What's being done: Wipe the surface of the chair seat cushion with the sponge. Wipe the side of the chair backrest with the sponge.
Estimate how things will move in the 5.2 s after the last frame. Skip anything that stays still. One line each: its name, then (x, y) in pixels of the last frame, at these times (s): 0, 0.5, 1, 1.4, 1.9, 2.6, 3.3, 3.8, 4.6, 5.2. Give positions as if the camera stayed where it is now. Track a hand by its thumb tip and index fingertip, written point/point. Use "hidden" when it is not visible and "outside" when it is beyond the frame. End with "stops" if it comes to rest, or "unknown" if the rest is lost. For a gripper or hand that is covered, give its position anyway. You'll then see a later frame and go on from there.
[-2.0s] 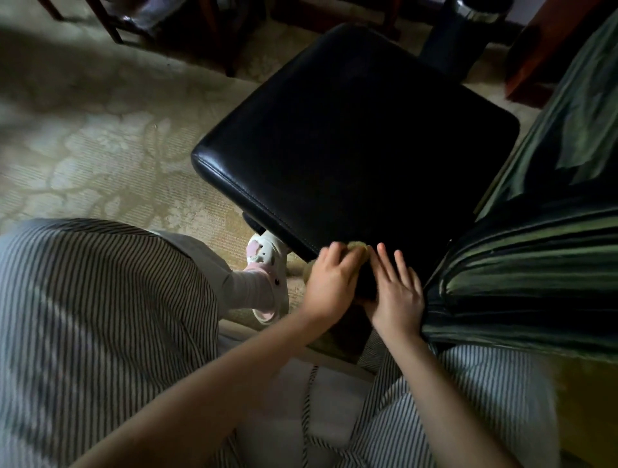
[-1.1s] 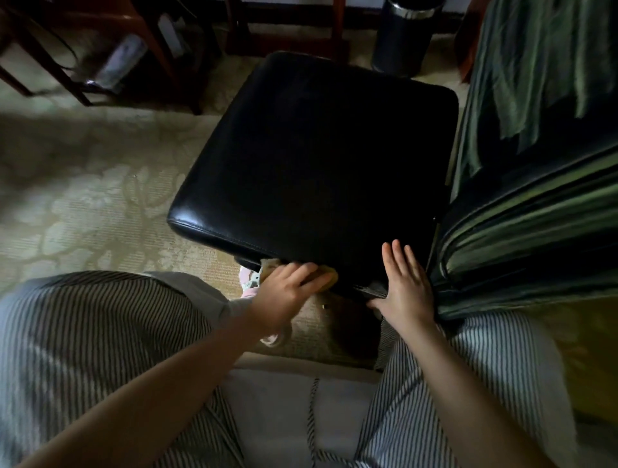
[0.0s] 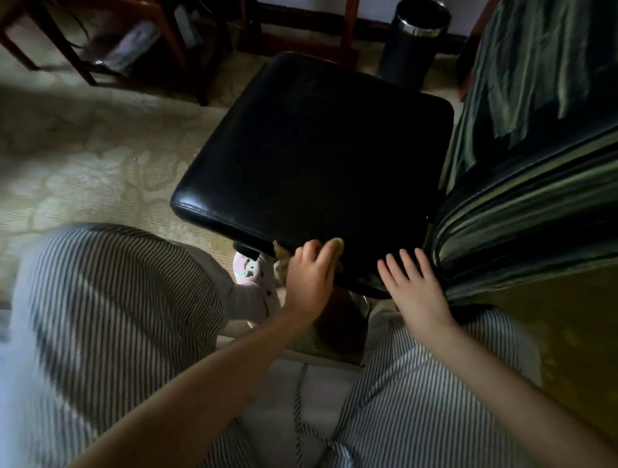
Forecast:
yellow-brown sponge cloth: (307, 255) (323, 250) (355, 283) (328, 268) (333, 269) (325, 280) (367, 301) (351, 303) (363, 272) (316, 242)
left hand: (330, 258)/(331, 241) (320, 260)/(318, 238) (356, 296)/(356, 277) (331, 276)/(329, 268) (376, 280)/(379, 281) (371, 303)/(377, 292) (376, 309)/(374, 293) (346, 305)/(349, 294) (367, 289)/(372, 278) (315, 230)/(315, 220)
right hand: (395, 290)/(379, 250) (428, 304)/(413, 272) (424, 329)/(422, 300) (389, 319)/(400, 304) (398, 312)/(406, 294) (420, 309)/(423, 288) (420, 295)/(429, 288) (433, 308)/(429, 291) (429, 317)/(427, 295) (404, 301)/(389, 273)

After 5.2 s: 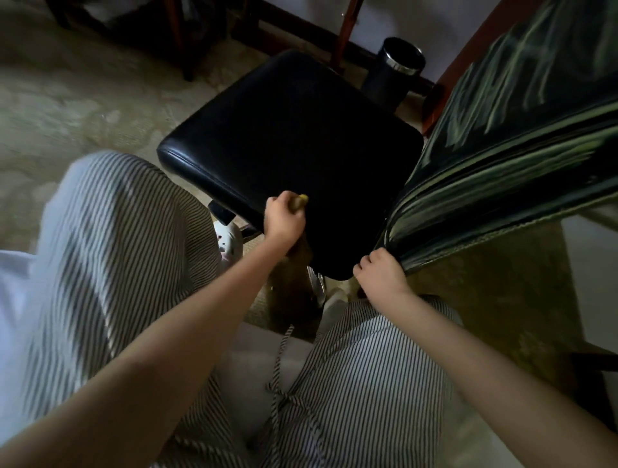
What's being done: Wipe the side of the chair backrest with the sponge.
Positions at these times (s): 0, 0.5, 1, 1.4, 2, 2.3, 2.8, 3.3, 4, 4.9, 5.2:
yellow-brown sponge cloth: (297, 217) (420, 197) (519, 186) (597, 131) outside (588, 154) outside (575, 106) (528, 136) (440, 174) (449, 168)
left hand: (299, 206)/(299, 198) (462, 136)/(465, 127) (583, 139)/(576, 125) outside outside (608, 130)/outside outside (616, 71)/outside (519, 152)/(564, 139) (451, 174)/(488, 162) (472, 157)/(518, 132)
right hand: (365, 276)/(355, 253) (456, 220)/(455, 204) (565, 223)/(542, 209) outside outside outside outside outside outside outside outside

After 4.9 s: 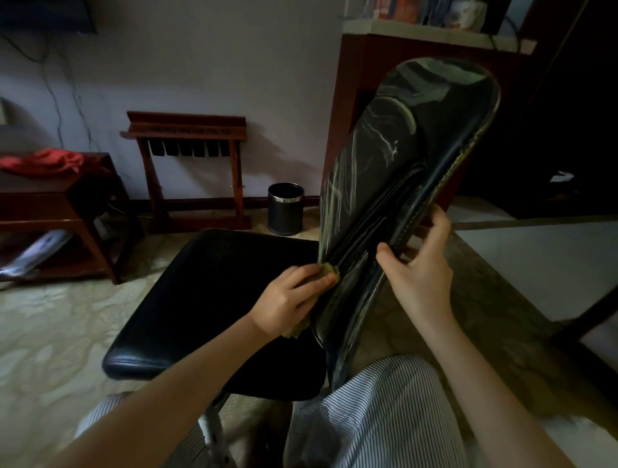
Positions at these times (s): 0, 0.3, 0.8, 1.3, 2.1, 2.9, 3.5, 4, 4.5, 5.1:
yellow-brown sponge cloth: (314, 290) (309, 290) (342, 260) (294, 326) (312, 309) (343, 264) (313, 333) (321, 289) (306, 346) (316, 306)
left hand: (321, 286)/(334, 271) (318, 278)/(328, 258) (351, 259)/(365, 239) (308, 308)/(319, 292) (319, 313)/(331, 300) (354, 267)/(361, 253) (321, 319)/(330, 301) (329, 291)/(340, 278) (311, 344)/(324, 334) (318, 301)/(321, 281)
right hand: (377, 244)/(416, 202) (375, 245)/(418, 200) (367, 251)/(411, 206) (369, 251)/(411, 207) (370, 250)/(413, 205) (371, 248)/(416, 202) (376, 252)/(418, 209) (354, 291)/(395, 251) (362, 287)/(402, 249) (362, 294)/(397, 258)

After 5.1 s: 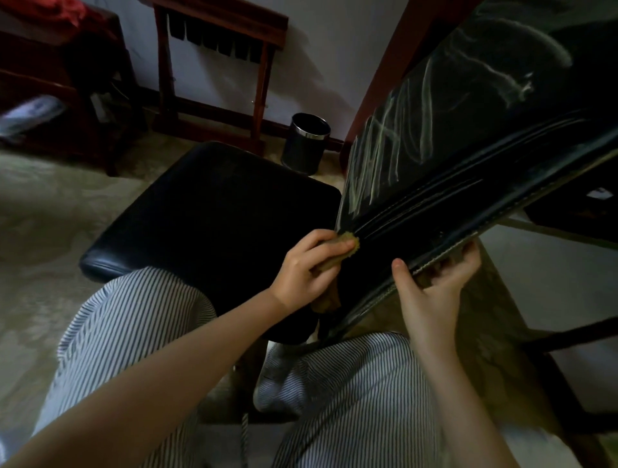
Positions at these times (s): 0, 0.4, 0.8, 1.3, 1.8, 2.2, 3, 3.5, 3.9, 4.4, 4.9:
yellow-brown sponge cloth: (334, 262) (306, 294) (336, 273) (341, 267) (314, 319) (349, 252) (321, 311) (323, 298) (330, 314) (310, 319) (366, 260)
left hand: (338, 257)/(349, 236) (318, 290)/(327, 277) (334, 279)/(344, 263) (341, 272)/(356, 263) (319, 313)/(336, 307) (353, 261)/(365, 242) (333, 305)/(345, 298) (322, 305)/(334, 286) (330, 321)/(342, 307) (320, 311)/(328, 303) (382, 239)/(395, 210)
right hand: (394, 265)/(455, 235) (393, 265)/(454, 231) (392, 262)/(454, 228) (395, 262)/(453, 230) (397, 263)/(457, 228) (395, 261)/(456, 230) (394, 265)/(455, 229) (395, 263)/(457, 229) (393, 264)/(458, 230) (395, 262)/(460, 228) (461, 217)/(538, 179)

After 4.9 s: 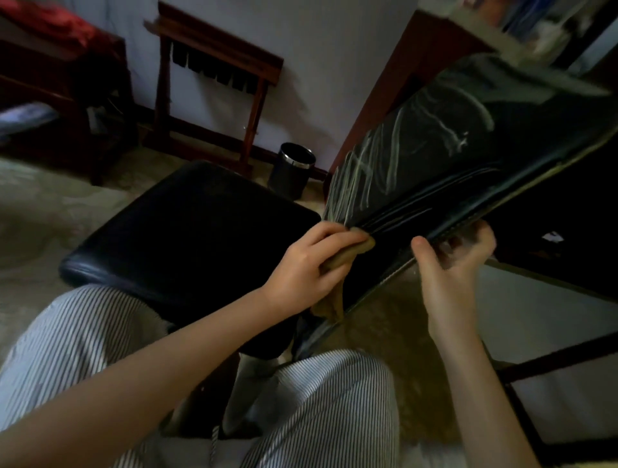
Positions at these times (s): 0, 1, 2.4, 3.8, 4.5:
yellow-brown sponge cloth: (337, 270) (354, 279) (376, 273) (374, 281) (402, 235)
left hand: (351, 253)/(362, 229) (373, 274)/(387, 249) (407, 234)/(429, 205) (378, 272)/(388, 253) (428, 221)/(441, 194)
right hand: (415, 238)/(474, 212) (453, 210)/(496, 184) (453, 227)/(518, 187) (402, 260)/(447, 224) (427, 246)/(463, 210)

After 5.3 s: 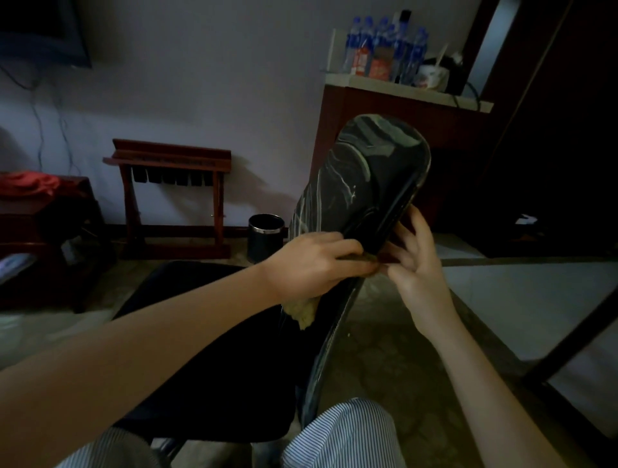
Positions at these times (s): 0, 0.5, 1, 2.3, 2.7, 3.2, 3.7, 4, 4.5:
yellow-brown sponge cloth: (314, 294) (348, 248) (305, 309) (312, 326) (289, 367) (304, 349) (273, 404) (309, 380) (313, 377)
left hand: (353, 267)/(375, 262) (388, 214)/(404, 209) (340, 286)/(359, 279) (328, 309)/(347, 298) (317, 339)/(334, 330) (323, 330)/(338, 321) (284, 373)/(293, 348) (304, 360)/(293, 332) (316, 380)/(302, 351)
right hand: (381, 263)/(404, 203) (374, 264)/(400, 201) (363, 270)/(397, 202) (335, 331)/(345, 290) (338, 329)/(343, 290) (343, 330)/(344, 294) (358, 340)/(349, 302) (360, 321)/(322, 319) (368, 292)/(336, 299)

